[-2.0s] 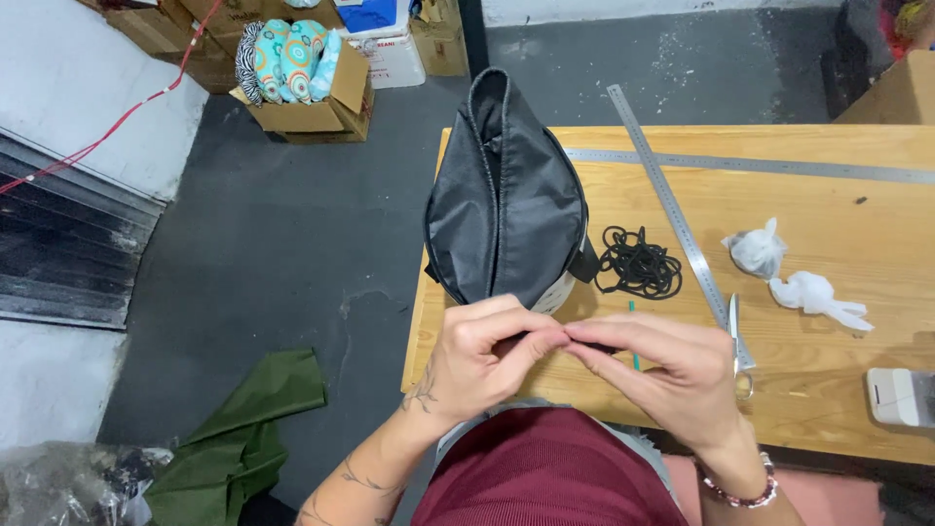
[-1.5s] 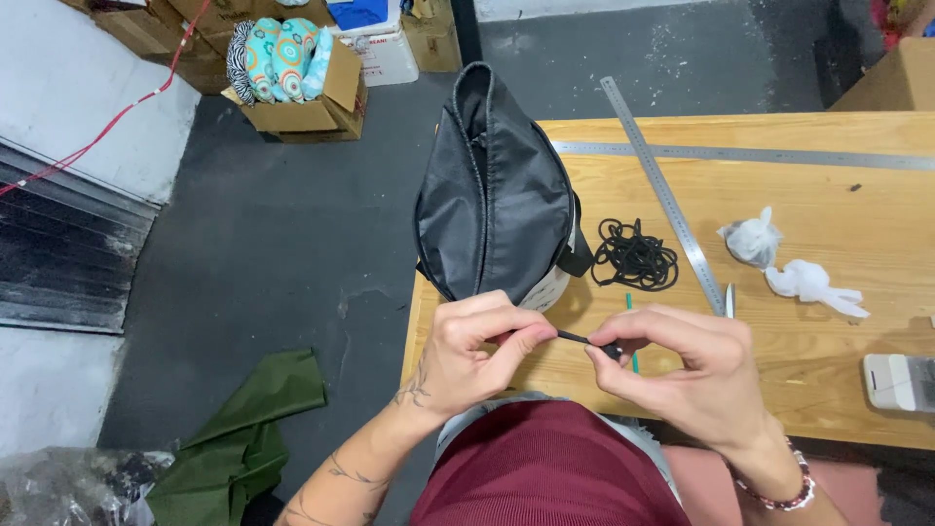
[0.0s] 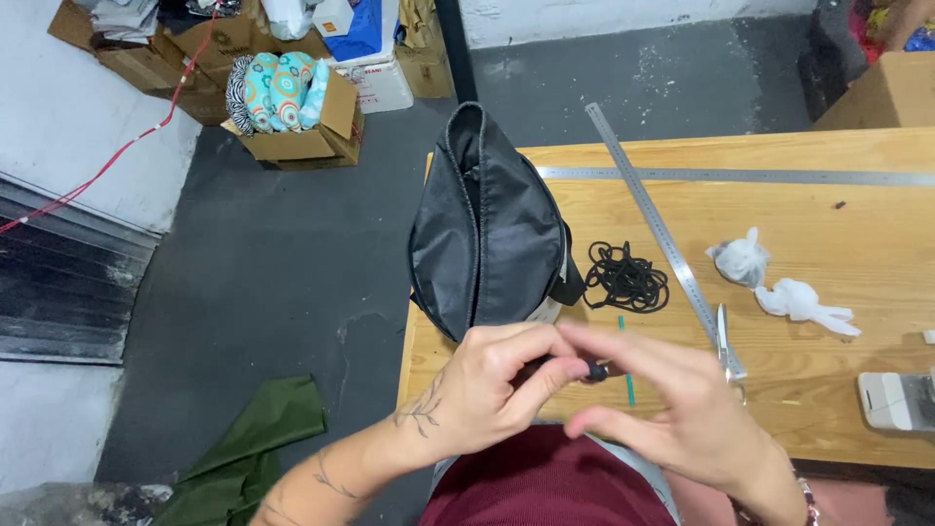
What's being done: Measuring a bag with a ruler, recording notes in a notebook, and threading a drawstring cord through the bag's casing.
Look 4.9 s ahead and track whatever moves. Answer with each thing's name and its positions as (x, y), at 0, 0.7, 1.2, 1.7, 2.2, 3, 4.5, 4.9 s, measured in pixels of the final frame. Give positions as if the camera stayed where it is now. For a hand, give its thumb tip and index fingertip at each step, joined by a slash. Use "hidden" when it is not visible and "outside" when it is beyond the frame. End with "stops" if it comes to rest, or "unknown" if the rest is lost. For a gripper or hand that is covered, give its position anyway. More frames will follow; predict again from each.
black fabric bag: (486, 237) (487, 221) (478, 218) (477, 213) (480, 211) (476, 212) (477, 217) (480, 226)
short black cord: (581, 371) (563, 358) (558, 351) (555, 349) (554, 342) (552, 350) (545, 351) (552, 383)
left hand: (578, 365)/(574, 373) (559, 360)/(566, 361) (555, 354)/(566, 339) (561, 361)/(563, 339) (552, 339)/(564, 334) (545, 354)/(540, 342) (531, 340)/(536, 348) (551, 393)/(535, 400)
right hand: (573, 425)/(576, 329) (578, 376)/(577, 358) (581, 358)/(575, 363) (588, 344)/(579, 361) (576, 362)/(580, 330) (567, 363)/(565, 365) (563, 359)/(567, 352) (564, 406)/(569, 389)

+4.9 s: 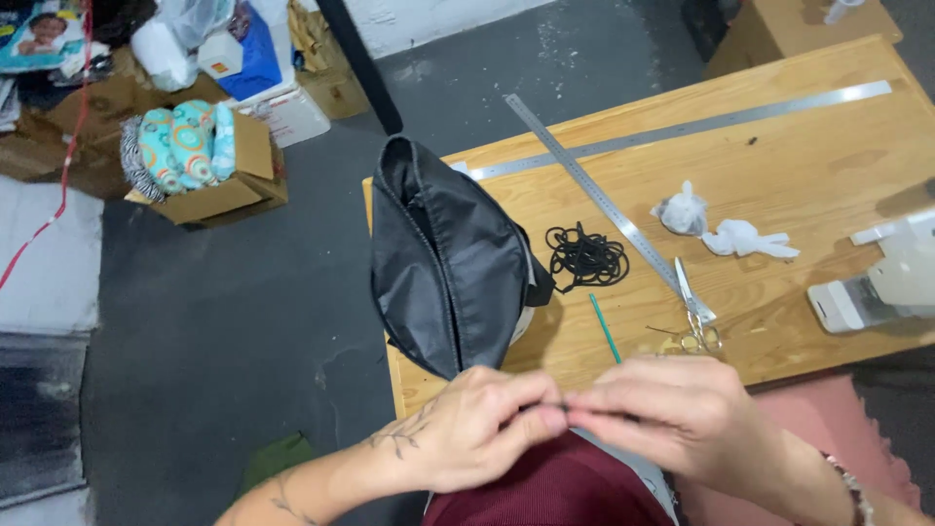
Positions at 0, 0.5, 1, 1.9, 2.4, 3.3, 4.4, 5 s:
black fabric bag: (449, 266) (473, 293) (470, 290) (467, 311) (472, 311) (467, 307) (451, 337) (389, 383)
short black cord: (562, 408) (570, 525) (562, 474) (561, 465) (566, 521) (565, 439) (564, 504) (420, 510)
left hand: (565, 419)/(549, 426) (551, 521)/(483, 504) (557, 485)/(504, 482) (535, 486)/(483, 485) (549, 516)/(477, 501) (536, 464)/(549, 450) (547, 502)/(563, 469) outside
right hand: (581, 429)/(581, 410) outside (575, 496)/(621, 493) (591, 511)/(559, 446) outside (590, 508)/(582, 402) (571, 525)/(589, 417) outside/(468, 518)

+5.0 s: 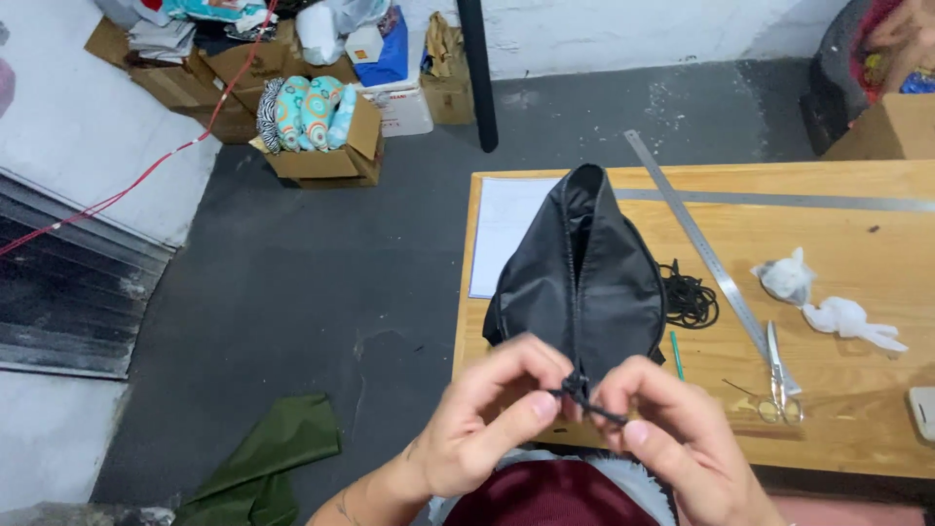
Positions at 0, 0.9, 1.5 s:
black fabric bag: (579, 285) (550, 305) (545, 279)
short black cord: (581, 399) (557, 419) (615, 346)
left hand: (556, 397)/(554, 405) (497, 389)/(482, 427) (573, 356)/(584, 335)
right hand: (628, 424)/(611, 428) (643, 399)/(626, 434) (606, 352)/(615, 331)

